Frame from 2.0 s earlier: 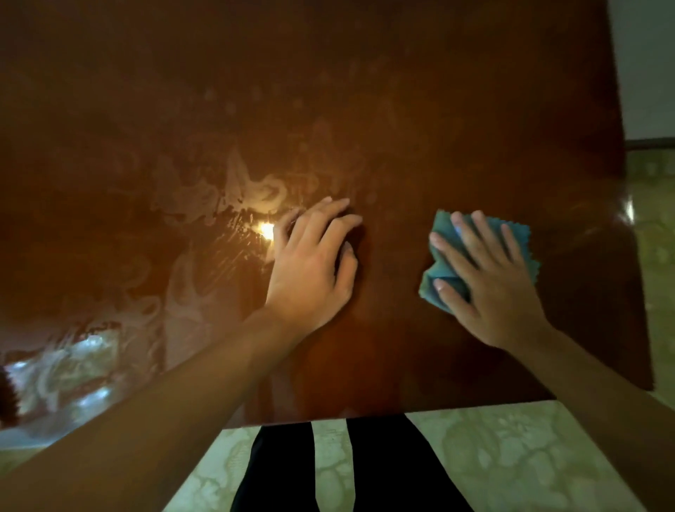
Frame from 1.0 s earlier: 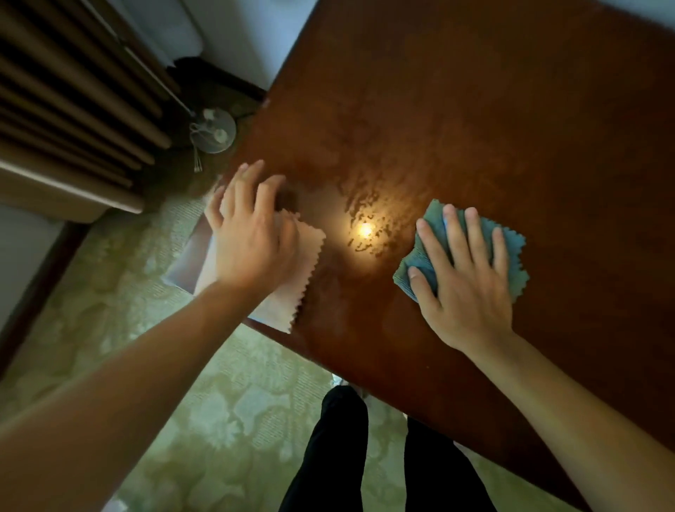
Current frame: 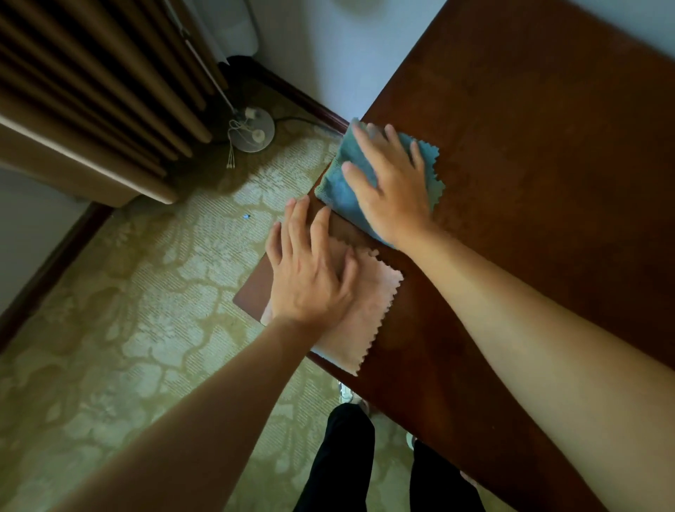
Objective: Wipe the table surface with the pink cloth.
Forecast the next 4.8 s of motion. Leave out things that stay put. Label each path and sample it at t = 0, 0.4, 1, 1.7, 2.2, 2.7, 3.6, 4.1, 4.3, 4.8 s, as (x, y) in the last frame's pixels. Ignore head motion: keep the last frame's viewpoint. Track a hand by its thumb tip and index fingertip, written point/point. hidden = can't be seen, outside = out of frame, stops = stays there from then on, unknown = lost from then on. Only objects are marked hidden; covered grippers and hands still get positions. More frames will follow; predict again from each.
pink cloth: (335, 305) (335, 302) (464, 345) (493, 271) (499, 247) (462, 302) (481, 280) (503, 234) (521, 202) (522, 184)
left hand: (348, 251)/(322, 213) (378, 318)/(366, 273) (498, 360)/(502, 310) (378, 253)/(378, 211) (378, 254)/(377, 212) (376, 254)/(376, 209) (377, 252)/(377, 211) (378, 251)/(375, 213) (381, 237)/(375, 210) (404, 141)/(367, 103)
right hand: (346, 167)/(352, 128) (432, 252)/(426, 226) (547, 351)/(526, 321) (444, 257)/(474, 216) (444, 246)/(464, 193) (409, 297)/(429, 245) (429, 273)/(450, 222) (454, 225)/(480, 177) (468, 193)/(488, 146) (473, 169)/(498, 127)

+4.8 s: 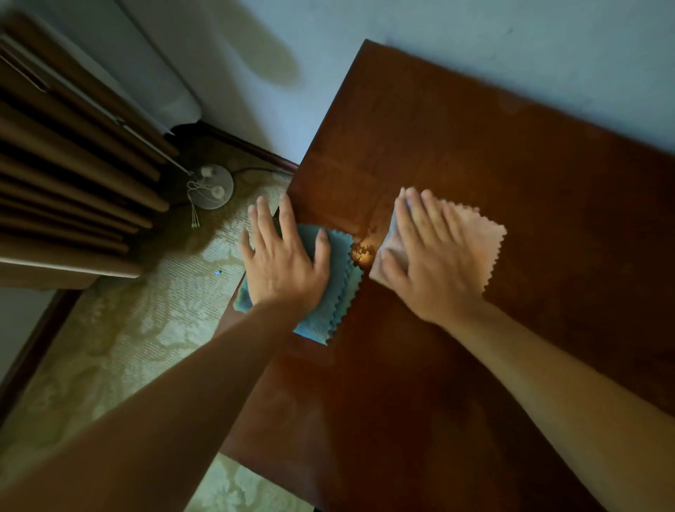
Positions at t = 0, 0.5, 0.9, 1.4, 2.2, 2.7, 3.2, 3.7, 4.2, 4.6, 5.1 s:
pink cloth: (439, 253) (435, 173) (383, 180) (349, 196) (388, 115) (382, 105) (378, 123) (399, 166) (421, 169) (441, 140) (428, 152)
left hand: (318, 228)/(278, 196) (324, 234)/(285, 197) stops
right hand: (388, 247)/(407, 200) (387, 166)/(411, 124) (330, 180)/(348, 134) (292, 200)/(303, 150) (339, 116)/(356, 70) (331, 106)/(349, 62) (327, 129)/(342, 82) (349, 173)/(363, 129) (370, 176)/(388, 131) (391, 140)/(413, 99) (376, 158)/(396, 111)

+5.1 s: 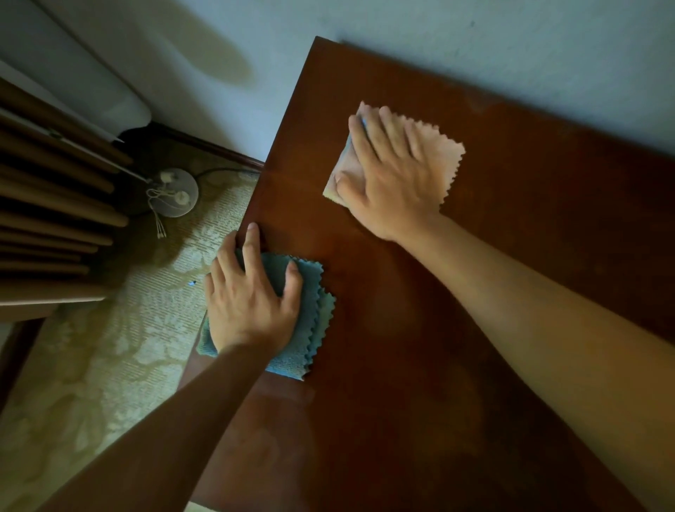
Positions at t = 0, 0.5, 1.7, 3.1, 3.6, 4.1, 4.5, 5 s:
pink cloth: (394, 162) (439, 152) (438, 217) (411, 296) (383, 391) (378, 418) (380, 424) (268, 459)
left hand: (288, 261)/(245, 228) (302, 257)/(276, 215) (338, 242)/(313, 203) (333, 244)/(317, 202) (328, 306)/(335, 263) stops
right hand: (339, 173)/(358, 118) (388, 155)/(406, 105) (385, 222)/(404, 169) (350, 299)/(370, 243) (328, 391)/(352, 334) (322, 411)/(349, 354) (321, 422)/(352, 362) (209, 471)/(232, 403)

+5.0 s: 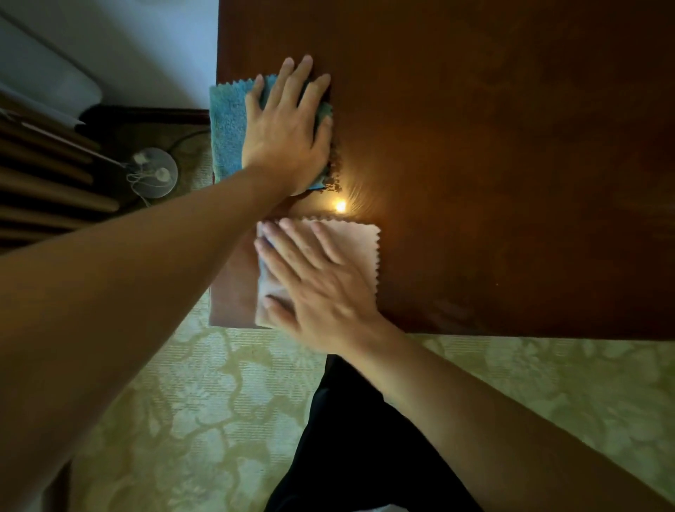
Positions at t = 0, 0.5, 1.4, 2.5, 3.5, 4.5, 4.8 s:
pink cloth: (317, 274) (356, 260) (463, 130) (484, 15) outside outside (545, 5)
left hand: (326, 114)/(320, 75) (328, 116)/(320, 75) (399, 70)/(396, 33) (403, 76)/(393, 40) (425, 6)/outside stops
right hand: (267, 295)/(267, 234) (306, 273)/(313, 215) (411, 142)/(416, 92) (430, 29)/outside (451, 14)/outside (481, 1)/outside (488, 18)/outside

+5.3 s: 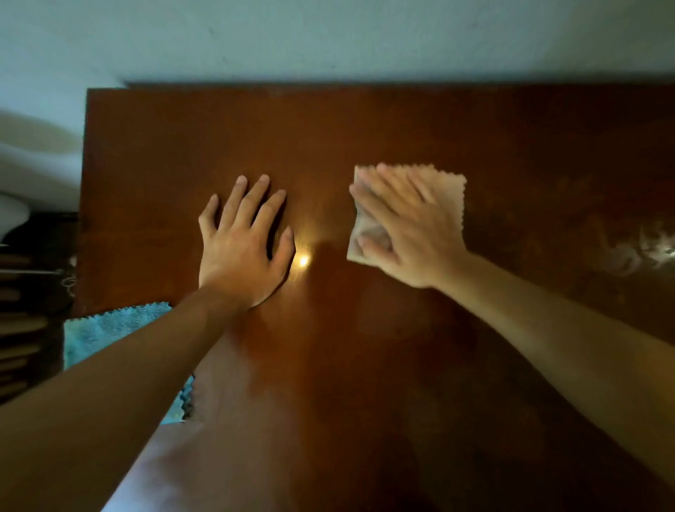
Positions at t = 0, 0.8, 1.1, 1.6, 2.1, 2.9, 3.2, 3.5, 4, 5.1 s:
pink cloth: (406, 216) (425, 188) (425, 252) (418, 325) (415, 367) (436, 449) (498, 436) (425, 460) (453, 432) (493, 318)
left hand: (287, 228)/(275, 192) (341, 292)/(332, 253) (339, 293)/(331, 252) (341, 293)/(332, 252) (342, 292)/(332, 252) (366, 380)/(361, 326) (367, 380)/(361, 324) (369, 381)/(363, 323) (370, 379)/(362, 328) (412, 284)/(397, 238)
right hand: (357, 233)/(358, 185) (373, 206)/(379, 157) (375, 275)/(371, 222) (370, 344)/(365, 291) (363, 380)/(376, 320) (380, 438)/(417, 380) (443, 420)/(477, 368) (373, 443)/(414, 392) (402, 421)/(433, 366) (439, 328)/(458, 273)

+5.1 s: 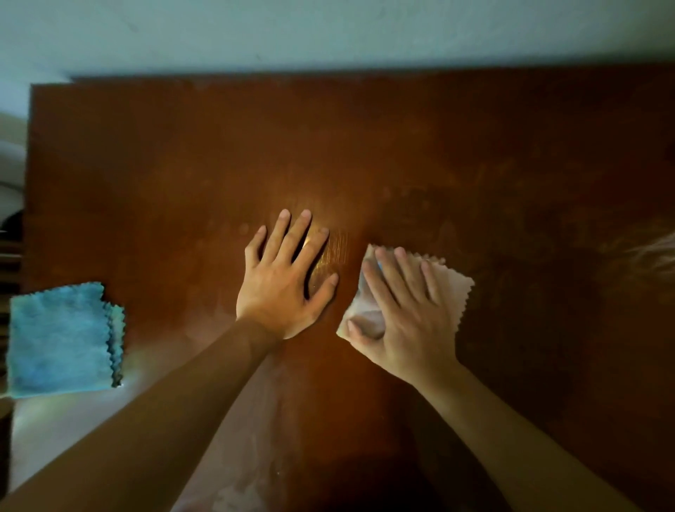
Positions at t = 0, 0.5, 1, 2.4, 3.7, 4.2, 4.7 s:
pink cloth: (405, 303) (409, 255) (407, 187) (458, 194) (466, 220) (462, 264) (458, 321)
left hand: (330, 270)/(318, 226) (329, 270)/(319, 225) (328, 269)/(319, 225) (379, 274)/(370, 230) stops
right hand: (354, 312)/(375, 260) (356, 261)/(376, 214) (355, 200)/(367, 152) (407, 202)/(423, 155) (418, 232)/(424, 189) (416, 269)/(422, 226) (405, 323)/(420, 279)

